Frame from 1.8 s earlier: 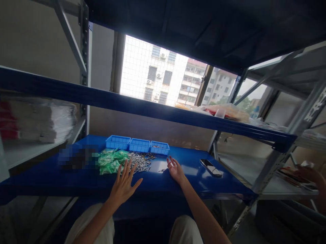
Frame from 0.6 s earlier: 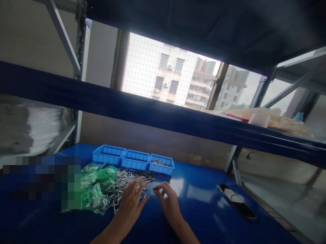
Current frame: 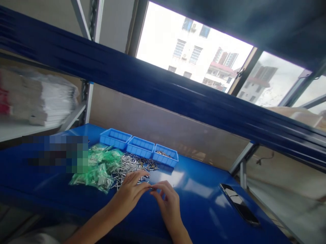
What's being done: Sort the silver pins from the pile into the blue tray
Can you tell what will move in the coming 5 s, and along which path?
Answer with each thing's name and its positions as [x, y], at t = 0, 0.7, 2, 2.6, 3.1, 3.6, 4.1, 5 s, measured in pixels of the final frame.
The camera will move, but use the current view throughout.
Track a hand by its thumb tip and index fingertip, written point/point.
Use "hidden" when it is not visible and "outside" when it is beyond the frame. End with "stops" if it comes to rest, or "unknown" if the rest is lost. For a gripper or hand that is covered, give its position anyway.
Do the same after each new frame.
small metal pin: [151, 188] [149, 188] [170, 156] [172, 156] hidden hidden hidden hidden
left hand: [146, 186]/[150, 187] [145, 188]/[148, 189] [148, 190]/[151, 191] [148, 191]/[150, 192] [148, 191]/[151, 188] [147, 189]/[150, 183] [146, 186]/[149, 182] [144, 181]/[145, 181]
right hand: [152, 191]/[151, 188] [152, 190]/[149, 186] [171, 157]/[171, 157] [172, 158]/[173, 155] [153, 171]/[154, 163] [156, 170]/[155, 168] [157, 170]/[157, 169] [154, 172]/[152, 172]

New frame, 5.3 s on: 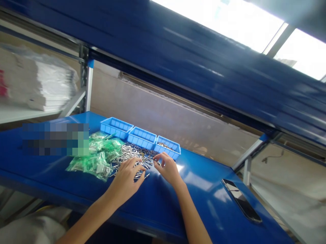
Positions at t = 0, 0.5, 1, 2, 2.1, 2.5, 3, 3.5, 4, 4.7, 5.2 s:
small metal pin: [153, 160] [152, 162] [147, 164] [159, 153] [164, 149] hidden hidden hidden hidden hidden hidden
small metal pin: hidden hidden hidden hidden hidden hidden hidden [156, 162] [155, 162] [148, 166] [147, 165]
left hand: [144, 172]/[146, 171] [145, 170]/[146, 165] [144, 168]/[144, 167] [143, 169]/[147, 166] [143, 169]/[146, 167] [143, 169]/[146, 166] [143, 169]/[146, 167] [146, 179]/[147, 177] [144, 173]/[148, 171] [143, 167]/[145, 165] [142, 166]/[143, 166]
right hand: [155, 163]/[153, 161] [153, 162]/[153, 161] [149, 164]/[150, 164] [161, 152]/[158, 152] [166, 150]/[163, 149] [166, 152]/[165, 147] [155, 163]/[159, 157] [158, 162]/[157, 162] [157, 162]/[157, 162] [149, 167]/[149, 164] [150, 167]/[148, 163]

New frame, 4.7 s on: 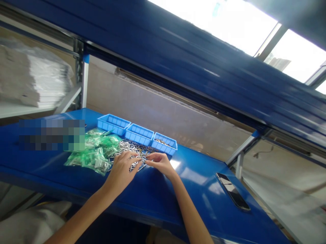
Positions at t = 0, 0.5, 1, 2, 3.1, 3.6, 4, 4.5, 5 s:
small metal pin: [145, 161] [144, 160] [146, 161] [153, 157] [148, 159] [145, 161] [145, 158] hidden hidden
right hand: [147, 162]/[146, 160] [147, 162]/[146, 159] [148, 163]/[146, 163] [155, 158]/[155, 157] [148, 158]/[148, 159] [146, 161]/[146, 161] [147, 159]/[147, 160] [165, 146]/[165, 142] [147, 162]/[147, 153]

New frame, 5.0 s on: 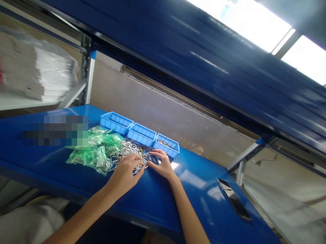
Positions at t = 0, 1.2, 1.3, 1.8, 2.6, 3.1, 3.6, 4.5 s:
small metal pin: hidden [156, 157] [157, 155] [147, 162] [147, 163] [148, 162] [147, 165] [152, 163]
left hand: [144, 166]/[146, 167] [145, 170]/[148, 170] [144, 169]/[148, 169] [141, 161]/[144, 156] [145, 167]/[146, 169] [147, 167]/[148, 168] [144, 165]/[143, 168] [144, 168]/[143, 170]
right hand: [148, 163]/[149, 154] [158, 157]/[157, 159] [159, 156]/[158, 158] [147, 163]/[147, 163] [149, 161]/[148, 161] [150, 161]/[148, 161] [149, 168]/[146, 169] [155, 163]/[152, 166]

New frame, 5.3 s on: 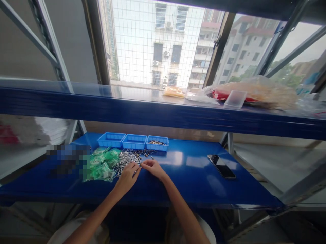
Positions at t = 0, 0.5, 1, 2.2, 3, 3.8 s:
small metal pin: [141, 165] [149, 152] [152, 145] hidden hidden hidden
left hand: [140, 169]/[141, 172] [142, 175]/[140, 177] [140, 173]/[140, 173] [143, 174]/[147, 173] [135, 162]/[137, 156] [134, 165]/[136, 167]
right hand: [141, 165]/[141, 167] [149, 152]/[147, 153] [151, 146]/[151, 144] [152, 157]/[153, 155] [154, 159]/[153, 157] [154, 161]/[153, 160]

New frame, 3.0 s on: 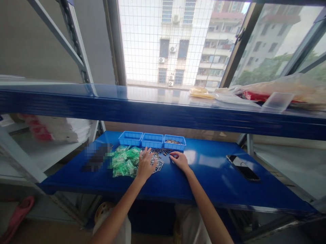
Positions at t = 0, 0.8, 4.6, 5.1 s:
left hand: [155, 159]/[155, 154] [154, 162]/[155, 164] unknown
right hand: [171, 157]/[170, 155] [171, 159]/[169, 158] [140, 181]/[138, 166] [142, 165]/[141, 155]

